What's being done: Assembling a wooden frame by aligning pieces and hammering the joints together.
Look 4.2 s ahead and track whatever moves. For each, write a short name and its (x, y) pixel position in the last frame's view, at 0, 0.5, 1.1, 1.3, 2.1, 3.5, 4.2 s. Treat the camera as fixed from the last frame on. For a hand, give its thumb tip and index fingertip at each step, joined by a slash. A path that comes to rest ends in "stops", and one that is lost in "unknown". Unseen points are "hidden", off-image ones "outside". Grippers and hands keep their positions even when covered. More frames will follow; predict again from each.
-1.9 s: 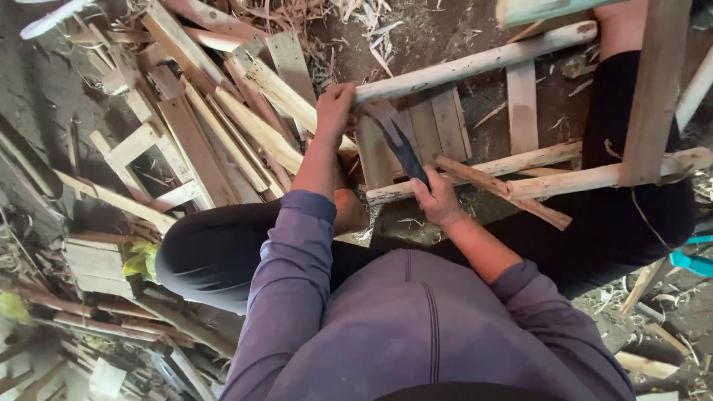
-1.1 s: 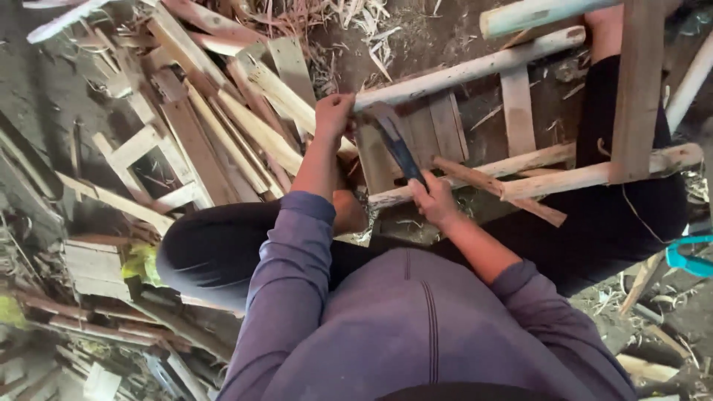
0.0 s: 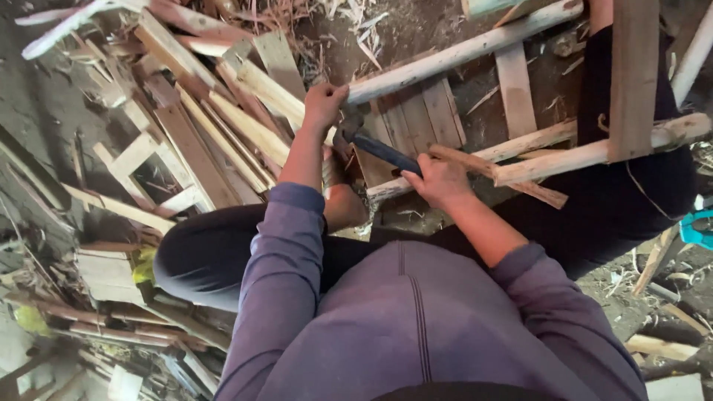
claw hammer with black handle: (381, 149) (380, 155) (414, 129) (414, 131) (410, 135) (398, 56) (398, 56)
wooden frame of round poles and slats: (535, 95) (528, 94) (522, 106) (521, 108) (522, 113) (475, 94) (479, 101)
left hand: (343, 88)/(334, 108) (337, 101)/(339, 103) (352, 117)/(342, 99) (349, 116)/(347, 106) (356, 115)/(355, 107) (352, 112)/(349, 108) (353, 115)/(349, 111)
right hand: (404, 174)/(424, 171) (409, 176)/(427, 174) (428, 164)/(443, 177) (428, 164)/(441, 178) (425, 174)/(436, 179) (344, 104)/(334, 95) (348, 111)/(329, 90)

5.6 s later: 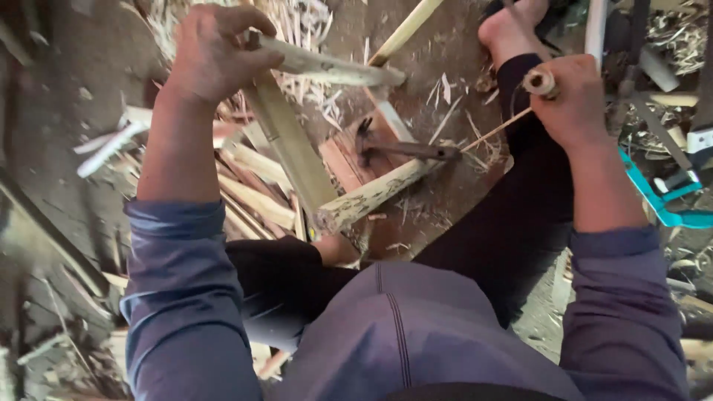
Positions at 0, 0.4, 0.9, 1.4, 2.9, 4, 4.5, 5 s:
claw hammer with black handle: (401, 148) (401, 148) (401, 148) (401, 148) (401, 148) (401, 148) (401, 148) (336, 183)
wooden frame of round poles and slats: (396, 111) (365, 44) (388, 50) (393, 70) (374, 33) (366, 46) (381, 36) (375, 45)
left hand: (270, 56)/(268, 25) outside outside (203, 18)/outside (214, 33)/(221, 18) (218, 46)/(211, 8) (278, 66)/(252, 7) (274, 71)/(260, 30)
right hand: (538, 90)/(538, 78) (493, 26)/(494, 6) (512, 38)/(510, 32) (473, 161)/(468, 97) (469, 90)/(472, 35) (439, 116)/(463, 86) (337, 133)/(326, 124) (341, 159)/(335, 159)

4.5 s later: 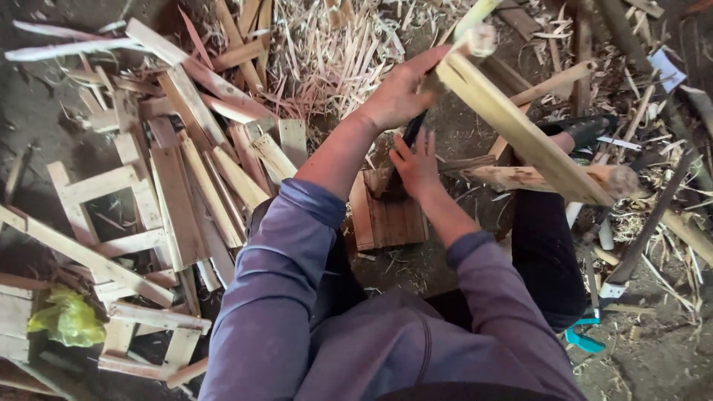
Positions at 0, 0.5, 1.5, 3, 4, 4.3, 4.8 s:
claw hammer with black handle: (403, 147) (399, 212) (446, 295) (484, 255) (484, 255) (484, 255) (478, 275)
wooden frame of round poles and slats: (518, 117) (509, 120) (474, 106) (507, 118) (528, 108) (537, 122) (536, 121)
left hand: (435, 98)/(457, 49) (425, 98)/(439, 65) (349, 190)/(350, 176) (439, 137)/(436, 89) (461, 136)/(458, 96) (473, 133)/(477, 92) (470, 128)/(471, 106)
right hand: (400, 163)/(395, 151) (386, 185)/(379, 183) (430, 283)/(429, 281) (520, 179)/(532, 172) (442, 234)/(443, 229) (445, 237)/(446, 234) (453, 244)/(455, 245)

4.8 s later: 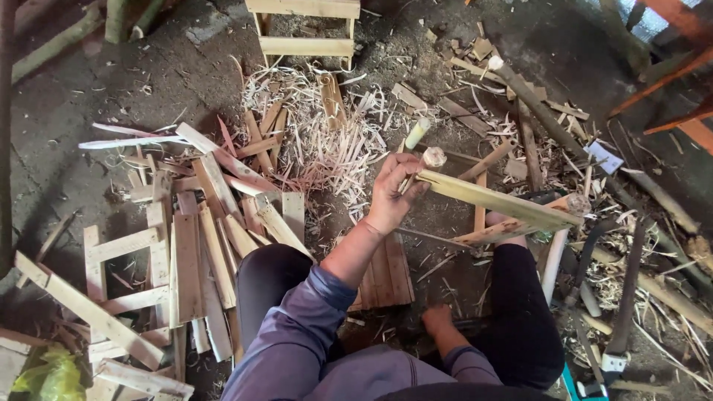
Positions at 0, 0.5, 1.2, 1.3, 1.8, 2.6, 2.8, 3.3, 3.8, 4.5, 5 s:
claw hammer with black handle: (448, 325) (406, 310) (397, 255) (399, 247) (422, 222) (395, 216) (380, 214) (405, 216) (413, 211) (416, 219) (398, 215)
wooden frame of round poles and slats: (477, 192) (475, 192) (472, 182) (472, 181) (467, 178) (464, 178) (463, 179) (464, 179) (463, 178) (459, 179) (465, 176)
left hand: (428, 185)/(426, 168) (427, 182)/(425, 167) (422, 201)/(426, 183) (423, 200)/(425, 182) (427, 199)/(427, 180) (434, 199)/(431, 177) (434, 197)/(430, 177) (434, 195)/(429, 177) (433, 195)/(428, 179) stops
right hand: (428, 319)/(430, 320) (413, 314)/(409, 301) (452, 263)/(454, 250) (452, 252)/(449, 242) (447, 237)/(459, 224) (424, 216)/(460, 207) (419, 216)/(437, 212) (443, 219)/(462, 210) (448, 225)/(468, 208) (471, 235)/(470, 222) (447, 220)/(448, 215)

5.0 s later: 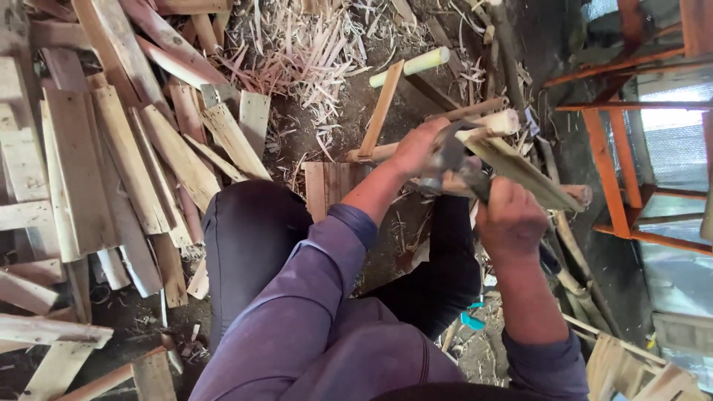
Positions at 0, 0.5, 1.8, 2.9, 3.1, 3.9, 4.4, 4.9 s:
claw hammer with black handle: (481, 187) (484, 189) (454, 215) (434, 192) (439, 190) (446, 196) (457, 201) (439, 187)
wooden frame of round poles and slats: (468, 134) (462, 137) (466, 145) (456, 149) (457, 148) (457, 155) stops
left hand: (446, 152)/(451, 135) (445, 150)/(448, 137) (447, 163)/(456, 144) (435, 150)/(426, 159) (448, 152)/(431, 151) (406, 132)/(425, 131) (436, 162)/(428, 166) (425, 142)/(420, 140)
right hand: (490, 192)/(497, 189) (504, 204)/(510, 203) (448, 259)/(448, 244) (417, 241)/(415, 216) (424, 236)/(420, 214) (440, 244)/(429, 219) (450, 253)/(442, 226) (414, 225)/(417, 206)

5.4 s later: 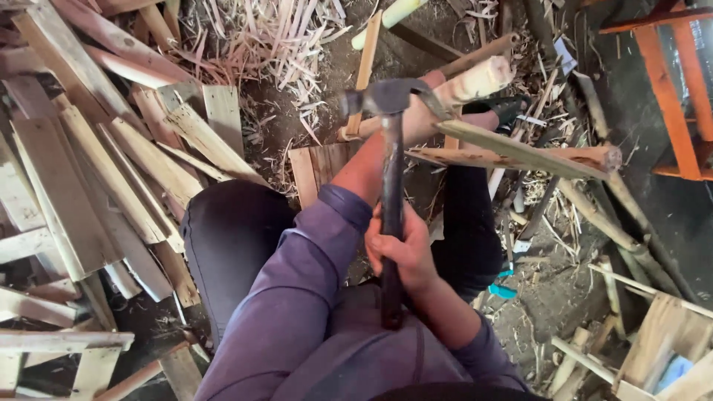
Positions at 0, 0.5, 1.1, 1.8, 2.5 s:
claw hammer with black handle: (392, 184) (440, 215) (499, 232) (426, 244) (375, 234)
wooden frame of round poles and slats: (468, 102) (500, 102) (488, 90) (545, 114) (535, 110)
left hand: (452, 113)/(441, 100) (438, 105)/(452, 65) (393, 92)/(421, 37) (480, 94)/(488, 60) (479, 85)/(497, 24)
right hand: (371, 242)/(377, 216) (419, 278)/(423, 247) (464, 277)/(470, 265) (418, 277)/(421, 261) (377, 262)/(384, 254)

